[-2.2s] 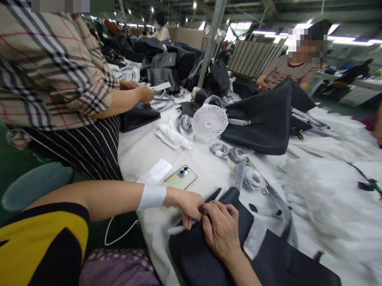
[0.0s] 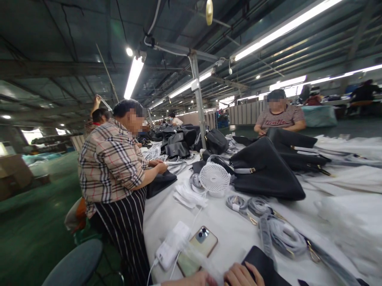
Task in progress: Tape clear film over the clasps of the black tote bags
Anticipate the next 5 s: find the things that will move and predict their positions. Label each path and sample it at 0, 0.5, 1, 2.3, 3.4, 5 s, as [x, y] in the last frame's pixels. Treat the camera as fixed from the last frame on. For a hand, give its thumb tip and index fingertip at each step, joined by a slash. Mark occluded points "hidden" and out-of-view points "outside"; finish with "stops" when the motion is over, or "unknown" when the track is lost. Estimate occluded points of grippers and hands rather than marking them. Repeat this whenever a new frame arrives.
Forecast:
clear film strip: [200, 258] [197, 254] [190, 259] [190, 259] hidden outside

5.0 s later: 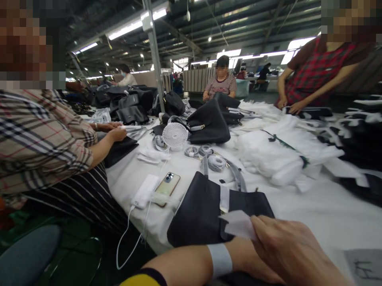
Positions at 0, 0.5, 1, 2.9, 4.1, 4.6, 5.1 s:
clear film strip: [240, 225] [232, 212] [216, 216] [231, 233] [229, 230] [227, 229] [233, 239]
right hand: [251, 228]/[256, 236] [230, 216]/[251, 232] [205, 211]/[216, 233] [203, 222]/[200, 219] [201, 221]/[198, 218] [202, 221]/[198, 212] [204, 226]/[202, 224]

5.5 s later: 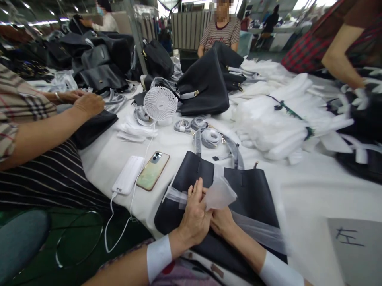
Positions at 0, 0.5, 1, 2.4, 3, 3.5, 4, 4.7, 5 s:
clear film strip: [222, 208] [219, 211] [217, 214] [213, 212] [215, 217] [207, 217] [205, 215] stops
left hand: [210, 205]/[213, 188] [220, 214]/[226, 197] [220, 215]/[230, 199] [247, 250]/[254, 227] [248, 250]/[258, 233] [245, 250]/[260, 237] [238, 245]/[255, 236] [241, 246]/[255, 236] [242, 248]/[255, 237]
right hand: [202, 203]/[198, 199] [266, 188]/[249, 183] [240, 210]/[246, 219] [261, 227]/[255, 216] [277, 236]/[271, 217] [299, 274]/[284, 246] unknown

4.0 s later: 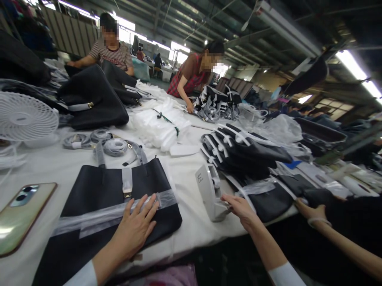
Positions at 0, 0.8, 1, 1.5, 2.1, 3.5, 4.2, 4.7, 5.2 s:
black tote bag: [116, 213] [116, 213] [116, 213] [116, 213] [116, 213] [116, 213] [134, 187] [125, 211] [125, 208]
clear film strip: [116, 214] [114, 216] [114, 215] [122, 209] [120, 209] [136, 207] [150, 204] [123, 209] [135, 203]
small piece of clear tape: hidden [238, 217] [233, 229] [197, 213] [156, 194] hidden hidden hidden hidden

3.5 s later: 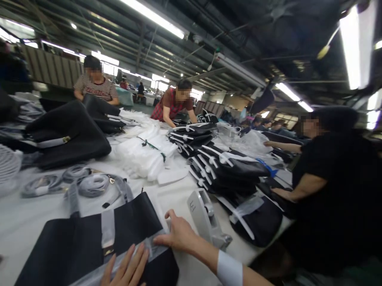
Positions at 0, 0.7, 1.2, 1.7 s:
black tote bag: [104, 250] [110, 240] [103, 273] [112, 265]
clear film strip: [116, 266] [134, 256] [98, 277] [115, 262]
right hand: [153, 244]/[165, 220] [162, 228]/[167, 235] [163, 224]/[163, 236] [161, 219]/[160, 227]

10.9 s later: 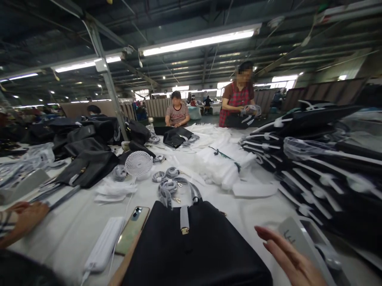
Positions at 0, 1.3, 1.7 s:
black tote bag: hidden [207, 255] [199, 243]

